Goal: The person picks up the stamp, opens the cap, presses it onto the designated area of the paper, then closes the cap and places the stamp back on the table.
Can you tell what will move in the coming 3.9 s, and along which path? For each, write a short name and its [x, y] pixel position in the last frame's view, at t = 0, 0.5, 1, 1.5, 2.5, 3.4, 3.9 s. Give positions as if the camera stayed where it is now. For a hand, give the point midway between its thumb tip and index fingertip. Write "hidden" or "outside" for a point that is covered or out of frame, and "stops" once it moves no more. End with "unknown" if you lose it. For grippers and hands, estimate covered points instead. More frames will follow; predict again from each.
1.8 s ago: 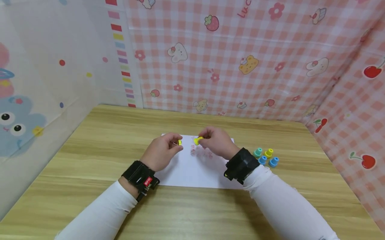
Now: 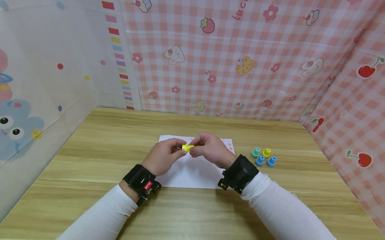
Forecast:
small yellow stamp: [189, 147] [189, 147] [189, 148] [189, 148] [189, 149] [214, 146] [256, 143]
yellow stamp cap: [184, 147] [184, 148] [184, 148] [184, 148] [185, 149] [210, 148] [252, 145]
right hand: [189, 148] [189, 147] [189, 147] [190, 146] [189, 148] [212, 146] [250, 141]

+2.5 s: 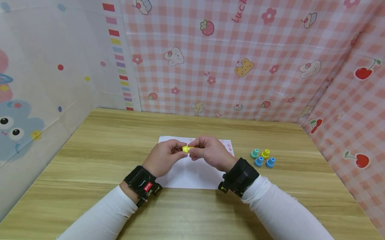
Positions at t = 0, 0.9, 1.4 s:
small yellow stamp: [189, 149] [213, 147] [255, 144]
yellow stamp cap: [185, 149] [209, 149] [251, 146]
left hand: [187, 150] [188, 148] [180, 146]
right hand: [188, 148] [211, 146] [249, 142]

